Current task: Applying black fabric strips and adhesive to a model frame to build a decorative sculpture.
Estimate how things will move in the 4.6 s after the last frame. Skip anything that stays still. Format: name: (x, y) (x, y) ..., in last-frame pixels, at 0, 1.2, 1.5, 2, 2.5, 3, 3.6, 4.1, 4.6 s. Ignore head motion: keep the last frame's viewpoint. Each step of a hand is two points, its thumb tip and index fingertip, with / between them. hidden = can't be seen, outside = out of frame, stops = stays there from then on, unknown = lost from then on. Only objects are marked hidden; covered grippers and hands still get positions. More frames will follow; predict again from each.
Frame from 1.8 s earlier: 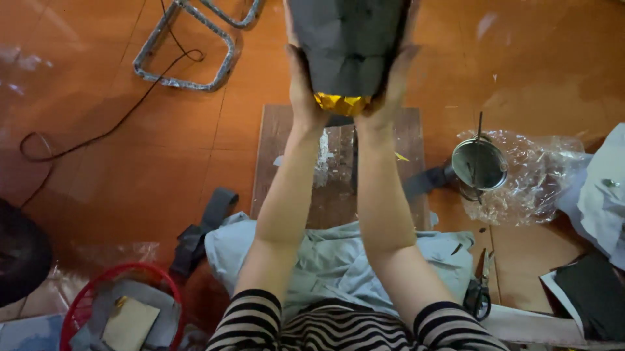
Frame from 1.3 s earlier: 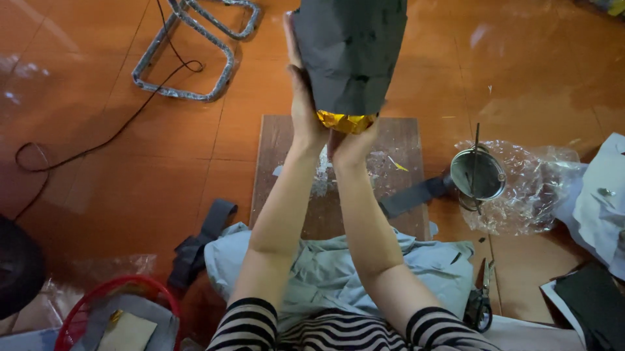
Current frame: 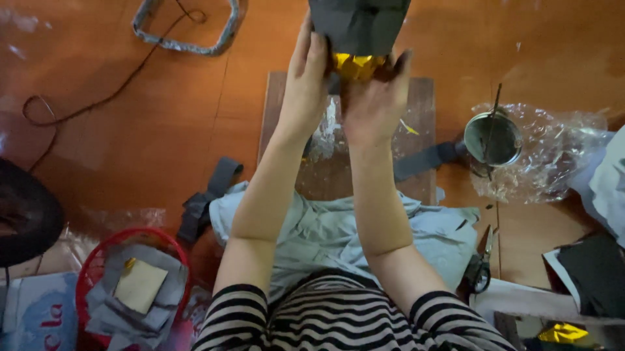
black paper-covered horse model: (356, 34) (306, 77) (286, 81) (365, 123) (349, 120) (346, 121) (336, 121) (343, 122) (346, 116)
left hand: (315, 40)/(316, 11) (342, 86)/(320, 74) (283, 89)/(277, 79) (297, 139)/(300, 110) (307, 160)/(290, 127) (301, 161)/(291, 157) (300, 157)/(291, 153) (307, 166)/(281, 137) (295, 174)/(281, 153)
right hand: (410, 56)/(375, 30) (447, 223)/(434, 216) (403, 201)/(402, 187) (384, 158)/(388, 151) (374, 162)/(381, 153) (380, 180)/(379, 174) (374, 162)/(379, 151) (379, 172)/(388, 156) (389, 145)/(387, 132)

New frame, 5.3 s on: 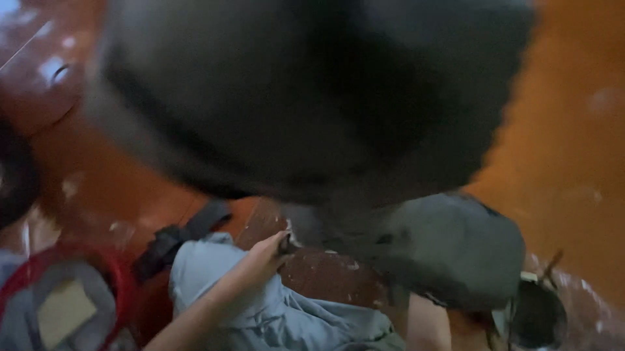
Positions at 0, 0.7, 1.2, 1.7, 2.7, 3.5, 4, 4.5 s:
black paper-covered horse model: (400, 219) (344, 231) (378, 256) (419, 251) (362, 215) (363, 204) stops
long black fabric strip: (455, 245) (455, 245) (455, 245) (455, 245) (455, 245) (455, 245) (433, 279) (377, 277)
left hand: (291, 258)/(290, 235) (313, 253)/(307, 234) (313, 232)/(307, 208) (320, 226)/(315, 201) (308, 232)/(301, 206) (308, 256)/(307, 255) (319, 269)/(320, 256) (332, 299)/(333, 295)
right hand: (380, 122)/(381, 95) (329, 174)/(319, 142) (369, 239)/(379, 207) (411, 255)/(427, 245) (405, 263)/(423, 258) (424, 266)/(435, 264) (385, 275)/(392, 274) (413, 269)/(416, 264)

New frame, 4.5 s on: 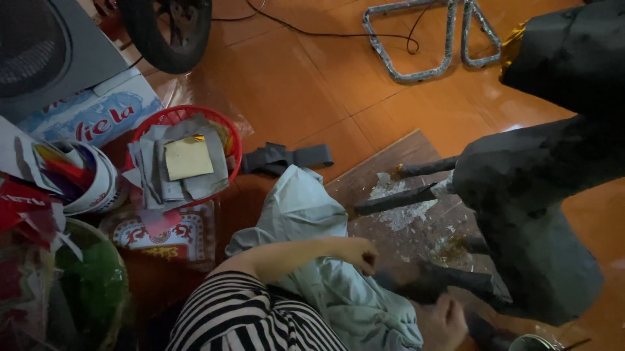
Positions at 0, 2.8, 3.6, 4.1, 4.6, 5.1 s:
thin glue brush stick: hidden hidden (398, 251) (397, 248) (424, 293) outside
long black fabric strip: (410, 283) (383, 241) (368, 251) (376, 253) (394, 239) (402, 244)
left hand: (372, 274)/(371, 272) (384, 241)/(380, 233) (365, 252)/(366, 246) (367, 270)/(370, 267) (386, 241)/(389, 244) (395, 244)/(396, 246)

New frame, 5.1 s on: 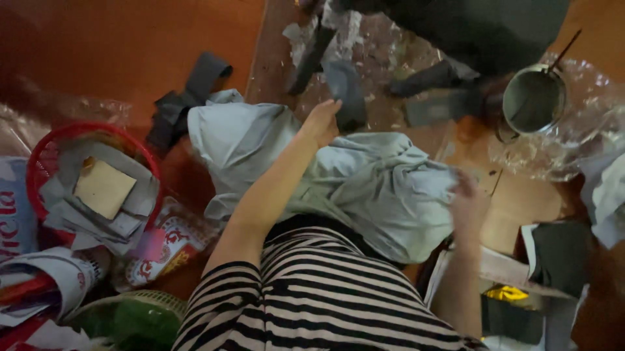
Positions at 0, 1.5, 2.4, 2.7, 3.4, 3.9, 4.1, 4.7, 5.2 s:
long black fabric strip: (346, 95) (334, 133) (333, 49) (339, 45) (332, 40) (317, 21) (305, 19) (296, 24) (333, 39)
left hand: (341, 101)/(345, 99) (322, 132)/(325, 143) (328, 69)/(306, 27) (342, 63)/(322, 26) (336, 51)/(317, 45) (339, 55)/(328, 37) (315, 41)/(305, 10) (276, 18)/(272, 13) (332, 75)/(329, 58)
right hand: (459, 189)/(456, 170) (352, 111)/(347, 99) (358, 54)/(350, 45) (357, 35)/(338, 27) (346, 57)/(342, 45) (325, 36)/(329, 25) (333, 34)/(338, 12) (340, 30)/(345, 12) (331, 62)/(362, 36)

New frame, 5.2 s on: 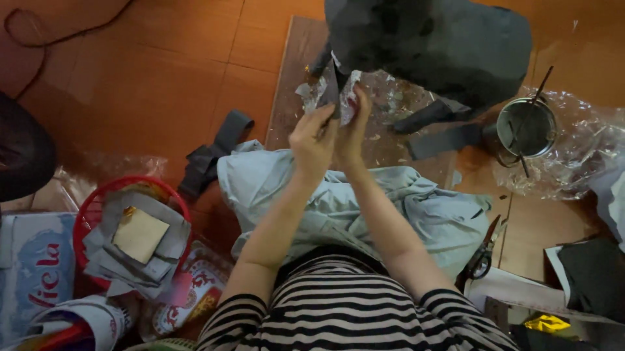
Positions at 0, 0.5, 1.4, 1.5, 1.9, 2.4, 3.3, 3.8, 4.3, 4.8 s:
long black fabric strip: (333, 90) (353, 92) (332, 91) (335, 89) (329, 91) (317, 104) (311, 109) (316, 112) (317, 111) (318, 104)
left hand: (334, 118)/(331, 105) (334, 90)/(326, 72) (353, 96)/(339, 83) (354, 96)/(342, 83) (345, 97)/(341, 84) (345, 110)/(336, 102) (327, 99)/(321, 89) (325, 100)/(319, 92) (362, 118)/(329, 96) (330, 104)/(318, 91)
right hand: (333, 107)/(357, 85) (353, 96)/(356, 93) (361, 129)/(363, 123) (337, 127)/(338, 116) (338, 104)/(346, 88) (336, 93)/(342, 91) (344, 93)/(341, 77) (341, 89)/(337, 78) (335, 100)/(325, 91) (353, 84)/(333, 82)

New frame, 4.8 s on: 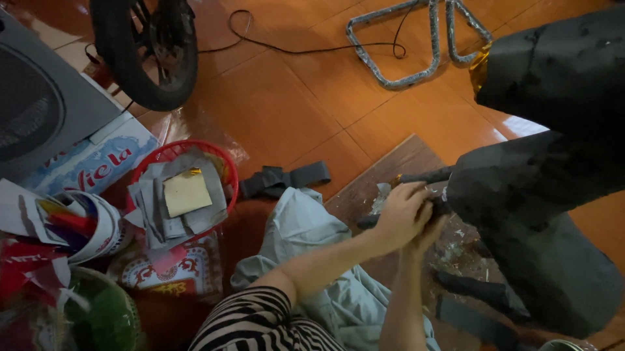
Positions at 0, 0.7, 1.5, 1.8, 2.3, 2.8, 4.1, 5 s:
long black fabric strip: (437, 203) (432, 205) (454, 189) stops
black fabric strip: (474, 322) (474, 322) (474, 322) (474, 322) (474, 322) (482, 292) (468, 265) (477, 316)
left hand: (432, 210)/(430, 195) (440, 206)/(446, 195) (401, 170)/(407, 160) (340, 157)/(343, 157) (342, 179)/(344, 180) (371, 230)/(375, 230) (363, 242)/(368, 242) (428, 281)/(428, 276)
right hand: (446, 212)/(433, 199) (431, 212)/(437, 200) (420, 265)/(422, 260) (448, 323)/(442, 332) (419, 278)/(424, 274) (442, 281)/(447, 289) (461, 256)/(460, 261) (464, 341)/(473, 343)

